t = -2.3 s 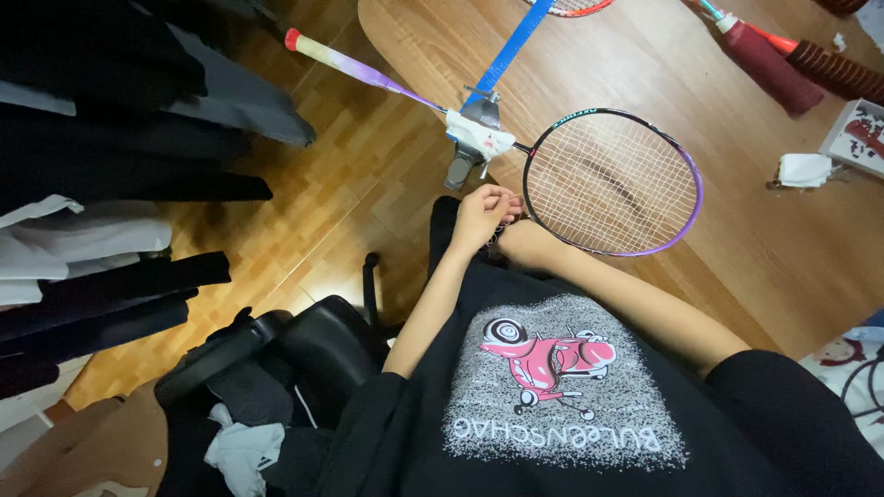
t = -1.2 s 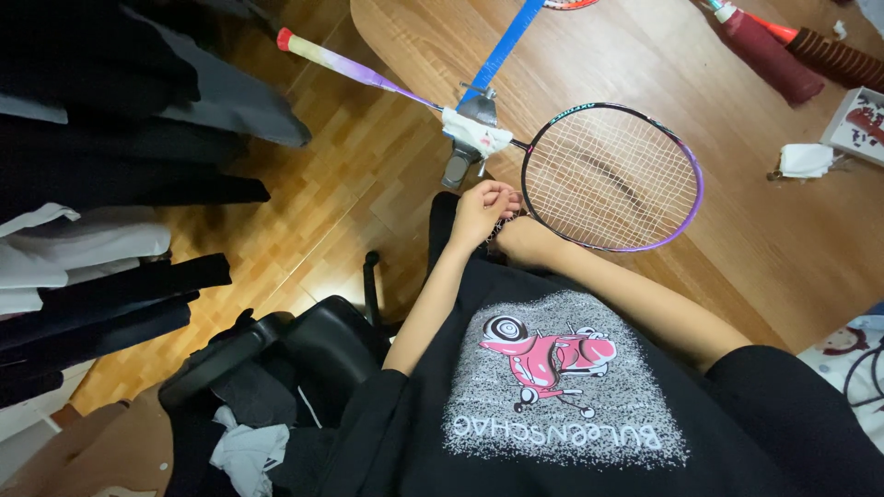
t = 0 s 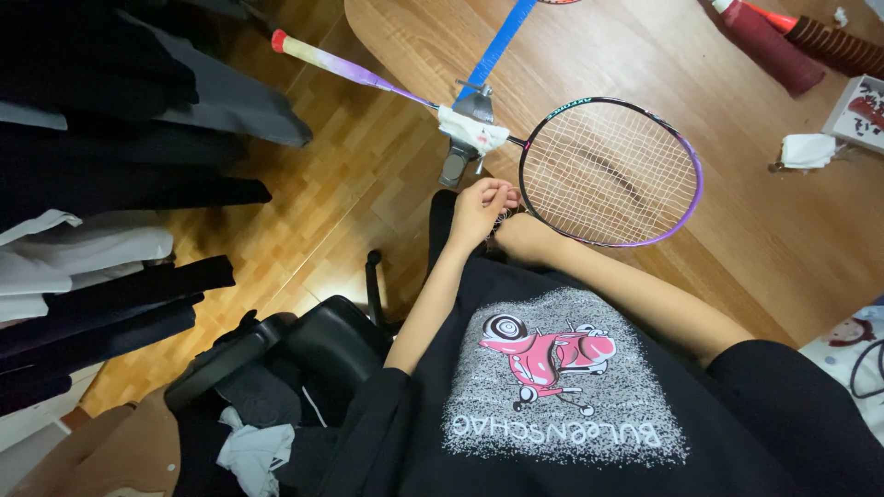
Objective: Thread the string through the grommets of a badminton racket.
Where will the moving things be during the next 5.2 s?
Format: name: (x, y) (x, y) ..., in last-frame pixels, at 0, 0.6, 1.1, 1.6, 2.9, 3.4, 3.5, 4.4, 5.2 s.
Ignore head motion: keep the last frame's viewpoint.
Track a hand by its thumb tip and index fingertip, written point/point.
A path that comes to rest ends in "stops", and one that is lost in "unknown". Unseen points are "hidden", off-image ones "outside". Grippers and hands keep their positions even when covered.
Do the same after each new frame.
right hand: (503, 246)/(512, 248) (501, 244)/(511, 245) (501, 245)/(510, 246) (503, 245)/(512, 245) (498, 233)/(504, 237) stops

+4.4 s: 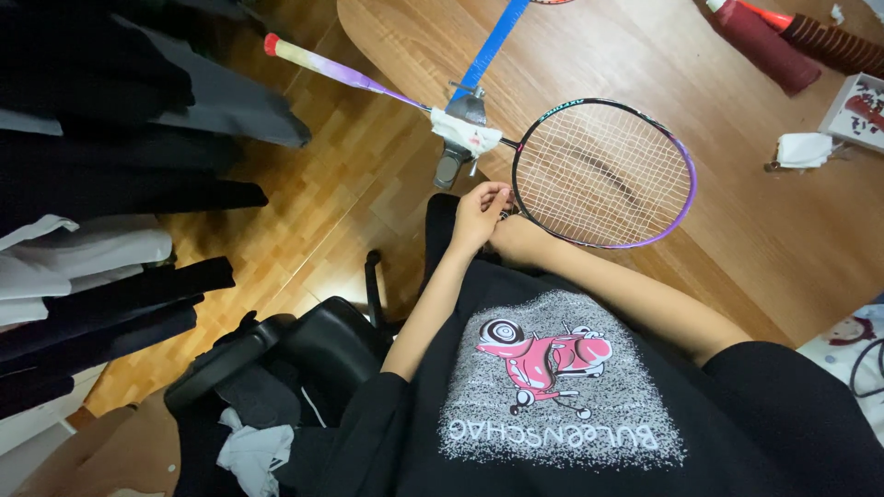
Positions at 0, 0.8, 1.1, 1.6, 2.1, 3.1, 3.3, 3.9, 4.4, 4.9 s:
right hand: (492, 239)/(500, 239) (495, 241)/(503, 243) (498, 237)/(503, 238) (489, 244)/(492, 243) (485, 249)/(492, 247) (492, 241)/(496, 247) (513, 249)/(506, 248) (520, 191)/(527, 184) stops

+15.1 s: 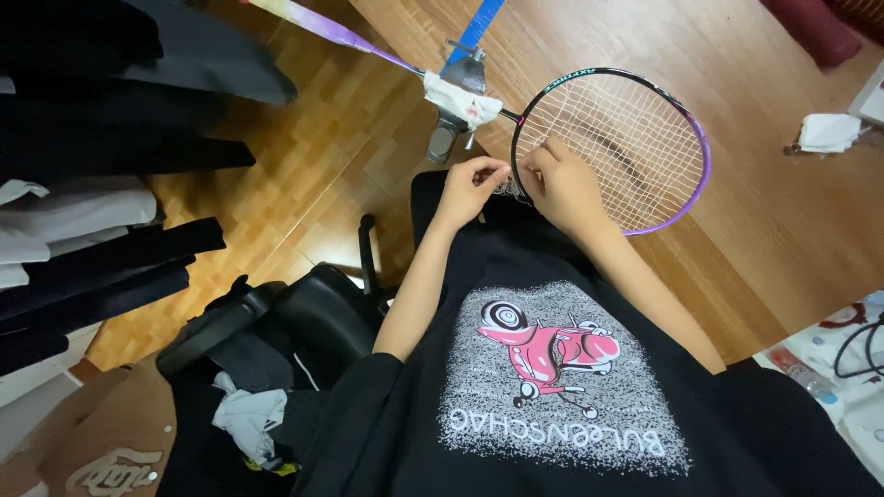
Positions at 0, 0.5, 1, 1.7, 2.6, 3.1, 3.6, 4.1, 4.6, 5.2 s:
white racket string: (510, 186) (519, 182) (548, 126) (553, 119) (506, 151) (499, 160) (498, 159) (496, 159) (492, 162) (494, 167)
left hand: (504, 173)/(509, 168) (514, 164)/(491, 144) (540, 123)/(540, 118) (556, 116)/(531, 114) (525, 86)/(534, 73) (529, 105)/(542, 72) (531, 108)/(547, 84) (529, 108)/(544, 83) (522, 90)/(549, 71) (521, 99)/(548, 92)
right hand: (524, 171)/(529, 168) (544, 157)/(546, 152) (570, 112)/(573, 112) (561, 95)/(561, 97) (562, 95)/(564, 86) (561, 99)/(561, 96) (555, 95)/(558, 96) (553, 91)/(559, 97) (552, 103)/(554, 110) (559, 103)/(559, 106)

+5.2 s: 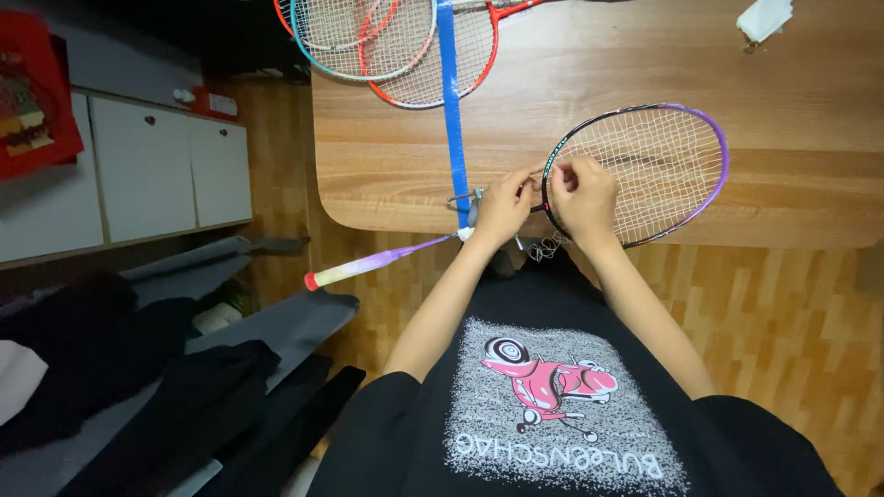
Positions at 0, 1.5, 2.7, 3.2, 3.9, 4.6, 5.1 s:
left hand: (528, 186)/(543, 169) (546, 179)/(545, 174) (543, 177)/(546, 173) stops

